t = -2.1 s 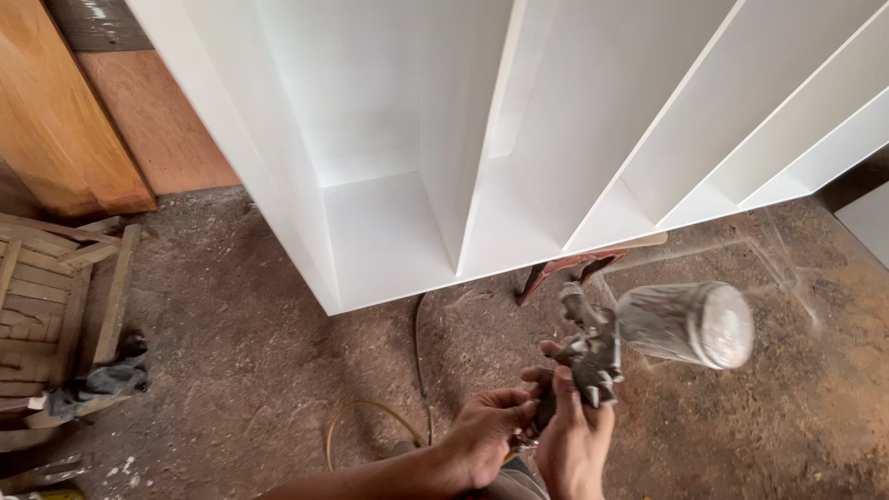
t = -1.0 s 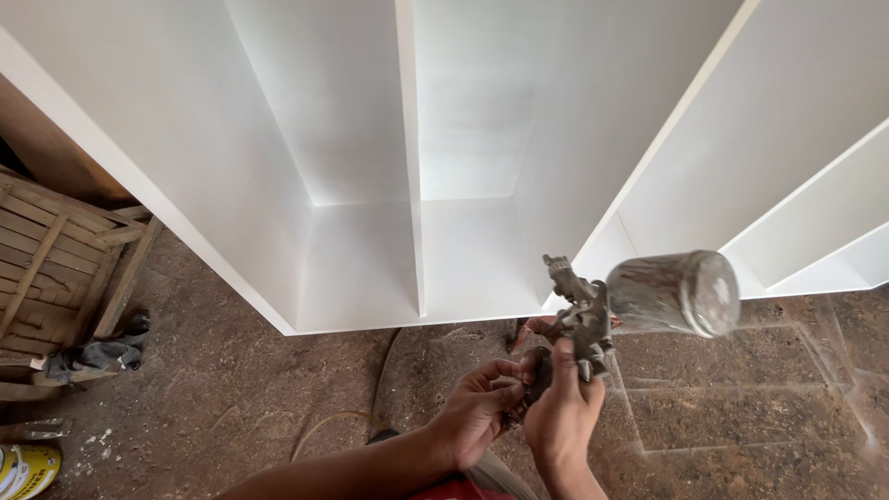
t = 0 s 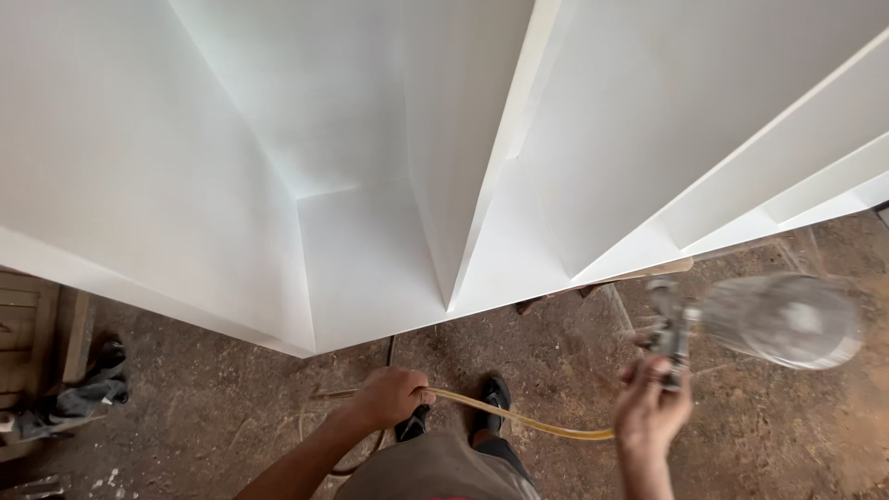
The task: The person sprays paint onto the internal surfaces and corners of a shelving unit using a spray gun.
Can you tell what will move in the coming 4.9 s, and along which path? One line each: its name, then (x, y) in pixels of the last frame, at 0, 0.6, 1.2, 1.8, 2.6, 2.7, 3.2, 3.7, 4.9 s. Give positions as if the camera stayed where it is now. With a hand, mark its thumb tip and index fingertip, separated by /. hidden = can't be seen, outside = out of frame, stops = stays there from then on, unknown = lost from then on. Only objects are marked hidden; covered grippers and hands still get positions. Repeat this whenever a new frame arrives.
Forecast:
metal spray gun with paint cup: (694, 319) (571, 247) (567, 245) (680, 188) (653, 231) (676, 217) outside (630, 252) (645, 191)
yellow air hose: (479, 404) (480, 394) (473, 388) (473, 411) (448, 454) (447, 452) (444, 447) (446, 470) (482, 408)
left hand: (435, 399)/(421, 407) (453, 389)/(442, 388) (453, 380)/(448, 379) (450, 409)/(447, 386) (429, 422)/(419, 408) (427, 424)/(415, 410) (414, 423)/(403, 412) (428, 442)/(419, 422) (466, 398)/(459, 378)
right hand: (670, 358)/(656, 336) (549, 267)/(556, 277) (545, 263)/(554, 277) (628, 254)/(631, 235) (616, 285)/(634, 294) (633, 276)/(655, 285) (796, 287)/(821, 267) (607, 310)/(625, 317) (610, 240)/(631, 252)

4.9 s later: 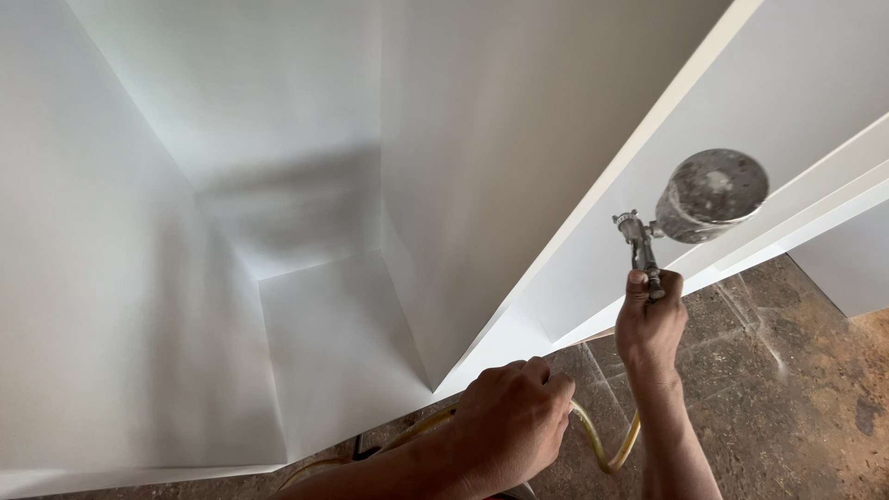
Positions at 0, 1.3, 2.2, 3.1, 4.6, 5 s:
metal spray gun with paint cup: (658, 229) (587, 271) (585, 188) (684, 112) (689, 61) (623, 152)
yellow air hose: (586, 425) (590, 363) (598, 334) (607, 335) (616, 313) (613, 346)
left hand: (570, 419)/(556, 403) (569, 356)/(564, 347) (579, 346)/(573, 333) (591, 362)/(568, 353) (593, 356)/(579, 338) (599, 362)/(579, 352)
right hand: (641, 270)/(648, 279) (573, 288)/(580, 300) (560, 221)/(564, 225) (628, 154)/(630, 159) (651, 106)/(641, 119) (592, 190)/(594, 197)

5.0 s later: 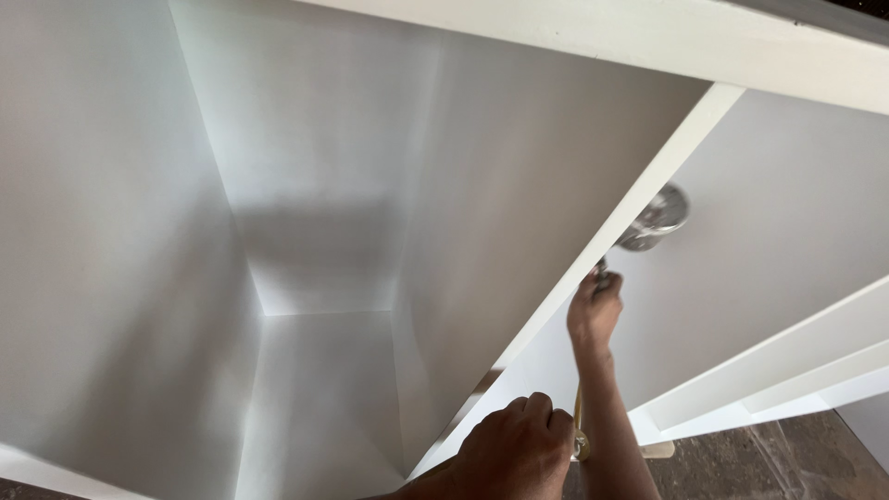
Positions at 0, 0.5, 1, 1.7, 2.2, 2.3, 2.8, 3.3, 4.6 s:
metal spray gun with paint cup: (628, 239) (588, 303) (709, 192) (692, 184) (681, 218) (672, 220) (774, 254) outside (845, 290)
yellow air hose: (579, 440) (565, 480) (583, 456) (574, 448) (560, 471) (558, 475) outside outside outside
left hand: (561, 456)/(541, 439) (536, 481)/(533, 462) (545, 479)/(531, 463) (545, 485)/(532, 462) (528, 493)/(512, 474) (528, 499)/(513, 478) outside outside outside
right hand: (592, 271)/(596, 279) (563, 335)/(568, 346) (671, 234)/(663, 245) (640, 221)/(635, 233) (641, 261)/(633, 266) (635, 261)/(627, 268) (707, 302)/(690, 296) (834, 419)/(825, 394) (785, 343)/(749, 334)

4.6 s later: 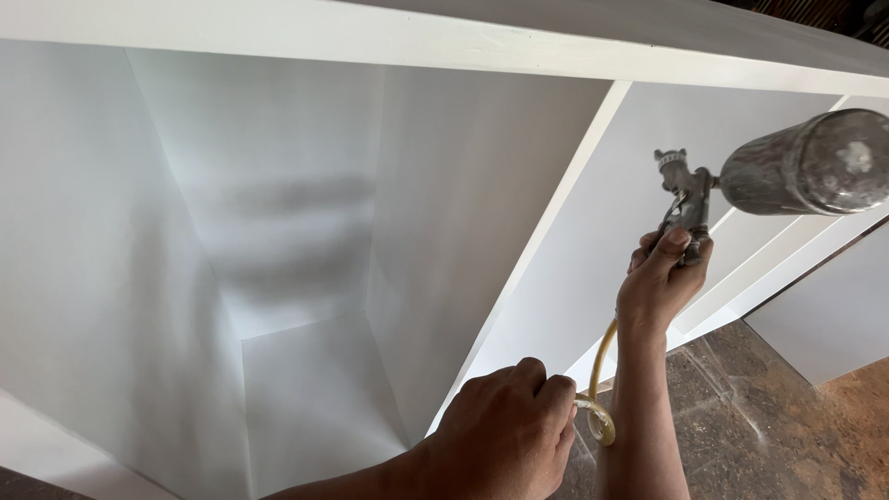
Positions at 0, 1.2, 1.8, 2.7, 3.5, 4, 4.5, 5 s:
metal spray gun with paint cup: (721, 182) (665, 243) (641, 190) (575, 243) (644, 181) (573, 230) (635, 150) (615, 164)
yellow air hose: (596, 408) (574, 425) (568, 397) (569, 399) (570, 378) (572, 392) (562, 354) (558, 361)
left hand: (571, 427)/(554, 407) (547, 417)/(532, 404) (539, 397)/(522, 394) (543, 392)/(526, 390) (545, 392)/(528, 385) (544, 397)/(530, 386) (538, 378)/(525, 370) (530, 380)/(523, 369)
right hand: (688, 228)/(666, 234) (632, 284)/(615, 282) (613, 229)/(613, 242) (555, 274)/(566, 293) (613, 219)/(622, 233) (557, 264)/(565, 277) (599, 186)/(602, 196) (544, 215)/(562, 222)

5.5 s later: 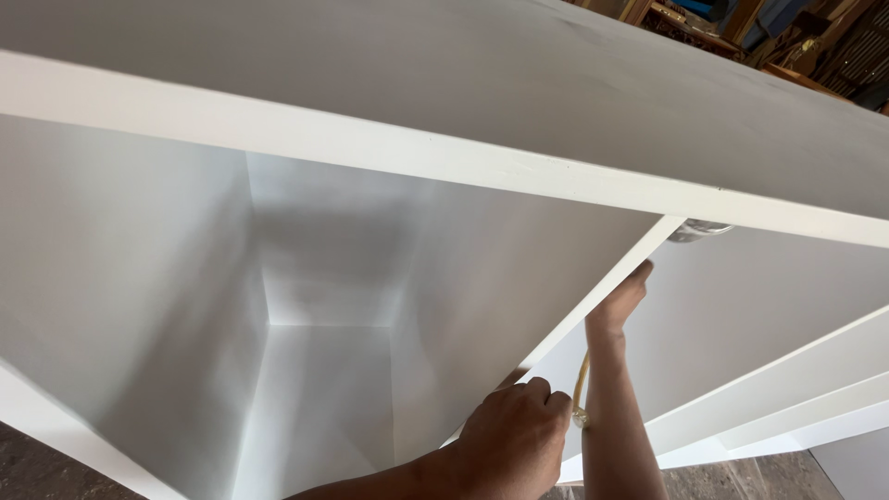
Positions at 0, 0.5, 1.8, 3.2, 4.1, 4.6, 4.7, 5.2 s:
metal spray gun with paint cup: (686, 233) (591, 322) (811, 324) outside (730, 310) (711, 299) (732, 335) (652, 457)
yellow air hose: (579, 414) (571, 471) outside outside outside outside outside outside
left hand: (543, 436)/(547, 423) (535, 470)/(536, 456) outside/(577, 493) outside outside/(536, 494) outside/(518, 496) outside outside
right hand: (611, 253)/(624, 261) (567, 345)/(576, 361) (771, 370)/(769, 371) (851, 381)/(864, 375) (665, 348)/(662, 339) (655, 334)/(646, 345) (670, 372)/(669, 373) outside/(601, 492)

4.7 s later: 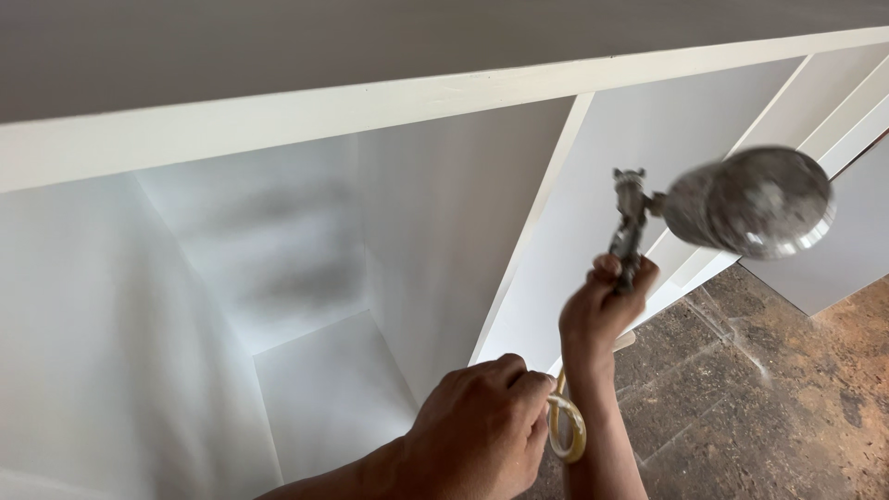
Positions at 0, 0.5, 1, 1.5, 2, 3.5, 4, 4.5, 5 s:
metal spray gun with paint cup: (663, 204) (628, 329) (587, 425) (581, 417) (616, 384) (585, 338) (583, 319) (530, 254) (587, 311)
yellow air hose: (571, 410) (593, 475) outside outside (595, 478) (596, 374) (589, 364) (562, 333) (597, 362)
left hand: (543, 423)/(540, 401) (586, 441)/(591, 418) outside/(630, 487) outside/(630, 496) (596, 443)/(573, 435) (585, 375)/(578, 367) (579, 368)/(572, 359) (568, 352)/(562, 339) (584, 366)/(579, 353)
right hand: (622, 253)/(622, 254) (596, 383)/(597, 372) (576, 498)/(575, 489) (577, 499)/(574, 494) (599, 407)/(588, 415) (568, 344)/(565, 358) (564, 324)/(563, 338) (517, 264)/(520, 276) (571, 320)/(569, 334)

